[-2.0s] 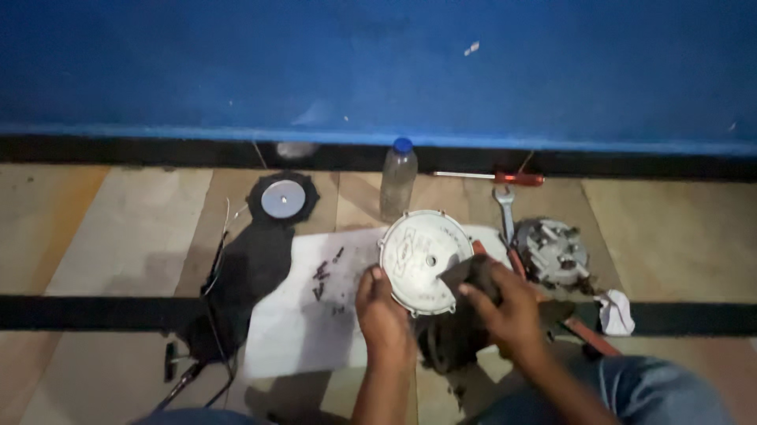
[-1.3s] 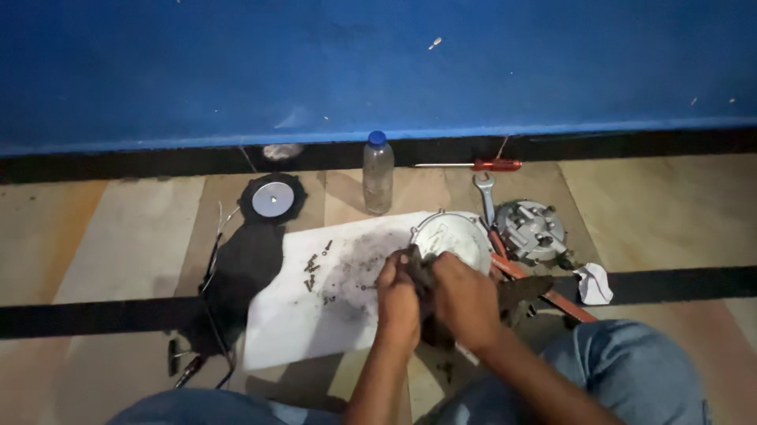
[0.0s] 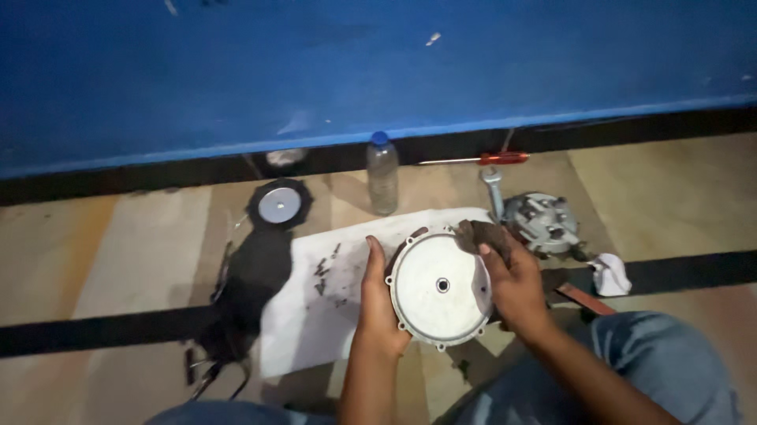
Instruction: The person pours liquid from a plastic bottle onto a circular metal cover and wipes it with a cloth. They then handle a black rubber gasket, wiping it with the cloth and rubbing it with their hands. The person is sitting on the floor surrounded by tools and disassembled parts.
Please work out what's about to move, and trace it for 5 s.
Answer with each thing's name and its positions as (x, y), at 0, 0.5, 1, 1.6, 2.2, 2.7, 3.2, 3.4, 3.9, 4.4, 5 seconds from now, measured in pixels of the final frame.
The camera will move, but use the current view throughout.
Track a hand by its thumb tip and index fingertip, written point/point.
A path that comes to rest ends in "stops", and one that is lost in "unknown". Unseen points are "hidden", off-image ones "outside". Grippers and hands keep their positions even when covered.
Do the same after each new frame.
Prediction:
round silver metal cover: (442, 286) (463, 275) (440, 265) (460, 268) (448, 252) (438, 245) (401, 245) (397, 244) (435, 245) (448, 243) (455, 253)
dark olive wiping cloth: (487, 242) (525, 224) (506, 251) (484, 246) (471, 252) (480, 221) (467, 250) (462, 262) (458, 286) (455, 272) (443, 273)
left hand: (371, 241)/(428, 235) (421, 263)/(449, 254) (396, 261)/(412, 246) (426, 263)/(424, 255) (394, 250)/(417, 242) (384, 245)/(406, 231) (341, 247)/(363, 228) (339, 249)/(362, 232) (374, 251)/(395, 244) (381, 250)/(418, 246) (389, 248)/(413, 251)
right hand: (482, 246)/(476, 229) (518, 222)/(513, 214) (514, 227)/(525, 225) (460, 265)/(478, 259) (443, 300)/(450, 291) (460, 258)/(475, 251) (452, 287)/(461, 274) (445, 305)/(450, 289) (425, 335)/(433, 326) (435, 314)/(443, 307) (441, 297)/(442, 283)

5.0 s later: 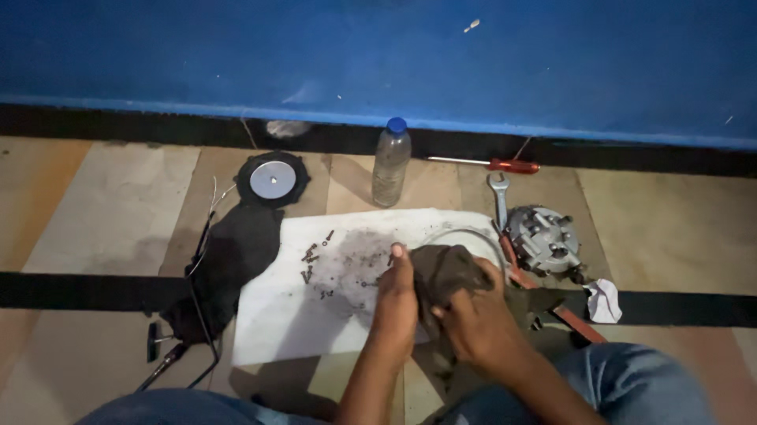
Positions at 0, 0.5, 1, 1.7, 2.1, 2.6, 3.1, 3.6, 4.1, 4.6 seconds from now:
round silver metal cover: (461, 262) (449, 268) (424, 237) (418, 239) (427, 245) (438, 252) (428, 251) (434, 251) (421, 279) (128, 267)
dark olive wiping cloth: (450, 283) (479, 279) (485, 295) (458, 311) (450, 315) (463, 308) (460, 307) (470, 306) (475, 297) (482, 301)
left hand: (394, 249)/(416, 254) (392, 247)/(418, 267) (345, 236)/(378, 225) (340, 238)/(372, 225) (366, 240)/(390, 229) (379, 243)/(400, 239) (368, 242)/(391, 239) (384, 242)/(395, 250) (361, 262)/(383, 241) (109, 293)/(120, 267)
right hand: (444, 309)/(448, 295) (495, 254)/(508, 251) (517, 265)/(499, 248) (472, 272)/(460, 272) (470, 275)/(461, 293) (483, 271)/(476, 282) (469, 274)/(465, 280) (507, 246)/(479, 258) (520, 241)/(501, 250) (526, 247)/(506, 248)

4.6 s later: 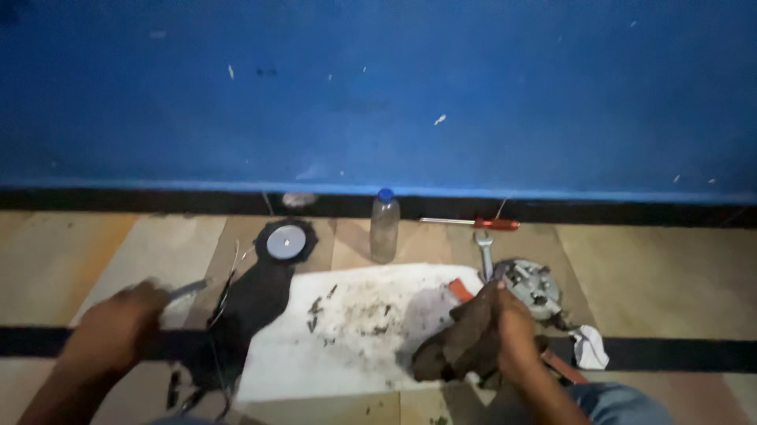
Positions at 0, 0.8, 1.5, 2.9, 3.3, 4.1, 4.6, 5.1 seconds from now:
round silver metal cover: (175, 295) (146, 411) hidden (122, 408) stops
dark olive wiping cloth: (464, 339) (462, 342) (540, 365) (459, 411) stops
black rubber gasket with metal center disc: (286, 242) (286, 242) (290, 219) (450, 316) (437, 319) (428, 328) (428, 331) (422, 331)
left hand: (151, 328)/(162, 306) (189, 333)/(176, 321) (280, 243)/(258, 241) (422, 297)/(416, 266) (423, 310)/(419, 281) (412, 305)/(417, 293) (409, 301)/(413, 286) (404, 300)/(408, 285)
right hand: (502, 289)/(487, 291) (493, 292)/(478, 303) (449, 345)/(462, 352) (438, 339)/(441, 300) (441, 324)/(430, 327) (442, 332)/(432, 335) (441, 338)/(442, 344) (436, 343)/(439, 340)

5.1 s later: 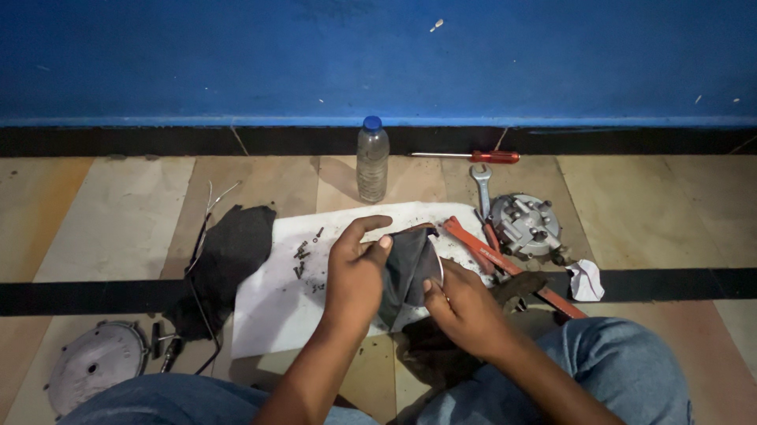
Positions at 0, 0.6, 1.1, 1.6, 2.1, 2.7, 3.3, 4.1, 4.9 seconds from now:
black rubber gasket with metal center disc: (412, 272) (445, 233) (455, 243) (422, 245) (433, 252) (428, 258) (429, 259) (433, 260) (380, 256)
left hand: (391, 242)/(395, 226) (476, 314)/(471, 266) (418, 270)/(410, 237) (401, 249)/(400, 247) (406, 253)/(410, 240) (408, 256)/(411, 243) (407, 253)/(412, 240) (420, 272)/(417, 250) (382, 314)/(388, 271)
right hand: (426, 285)/(429, 281) (460, 281)/(455, 264) (478, 273)/(469, 253) (496, 242)/(456, 226) (454, 262)/(440, 249) (452, 265)/(442, 244) (452, 268)/(442, 245) (447, 266)/(442, 244) (464, 237)/(457, 237)

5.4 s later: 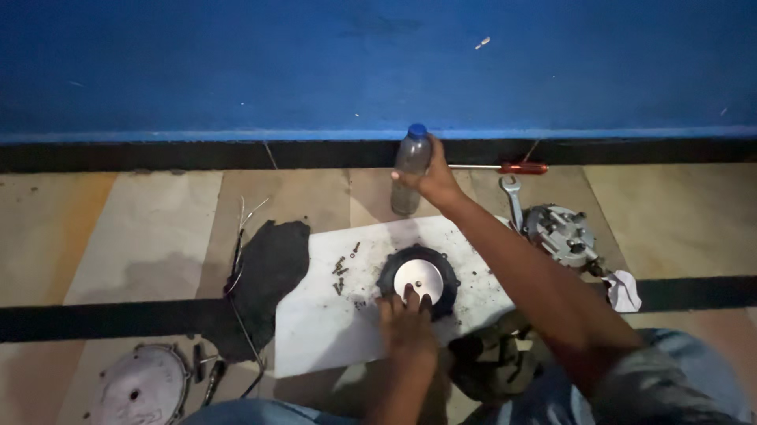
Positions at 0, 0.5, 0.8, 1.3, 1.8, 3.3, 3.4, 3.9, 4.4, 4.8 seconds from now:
black rubber gasket with metal center disc: (418, 283) (422, 276) (419, 279) (448, 274) (434, 283) (441, 287) stops
clear plastic bottle with blue cap: (410, 170) (481, 216) (514, 292) (534, 286) (534, 285) (549, 294) (550, 293) (554, 287) (548, 291) (536, 286)
left hand: (423, 321)/(423, 296) (421, 299)/(424, 283) (437, 264)/(441, 252) (433, 281)/(409, 291) (417, 281)/(403, 266) (426, 298)/(413, 262) (435, 297)/(411, 257) (438, 304)/(407, 249) (432, 302)/(413, 251) (424, 289)/(409, 255)
right hand: (392, 175)/(422, 133) (469, 232)/(468, 173) (486, 319)/(481, 241) (521, 316)/(501, 266) (507, 315)/(488, 273) (507, 317)/(490, 283) (507, 323)/(487, 283) (522, 327)/(489, 276) (510, 321)/(487, 283) (509, 313)/(490, 271)

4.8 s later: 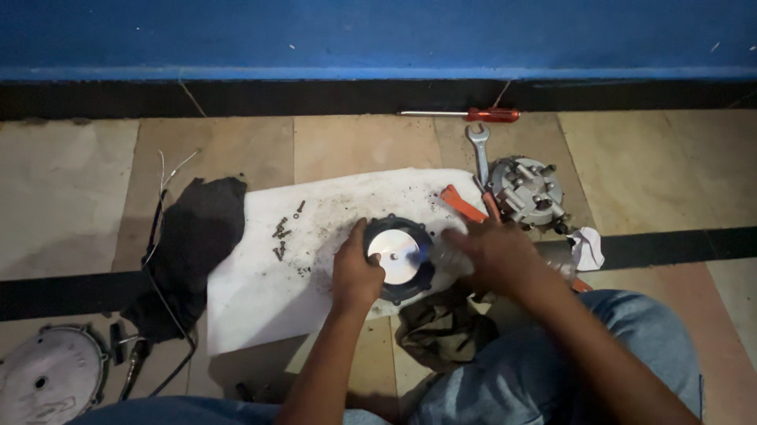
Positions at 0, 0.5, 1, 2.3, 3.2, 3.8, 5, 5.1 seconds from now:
black rubber gasket with metal center disc: (394, 256) (393, 257) (393, 257) (392, 260) (396, 272) (395, 273) (389, 266) (390, 266)
clear plastic bottle with blue cap: (487, 260) (491, 260) (505, 259) (414, 138) (432, 147) (435, 151) (407, 129) (407, 129)
left hand: (376, 256)/(361, 218) (375, 254)/(358, 218) (369, 257)/(356, 219) (369, 257)/(358, 222) (373, 269)/(370, 232) (375, 278)/(373, 239) (369, 265)/(365, 226) (371, 266)/(367, 228)
right hand: (465, 280)/(448, 236) (459, 279)/(434, 232) (471, 287)/(445, 233) (400, 150)/(431, 104) (415, 119)/(466, 105) (449, 131)/(512, 138) (421, 300)/(415, 259) (418, 304)/(413, 259)

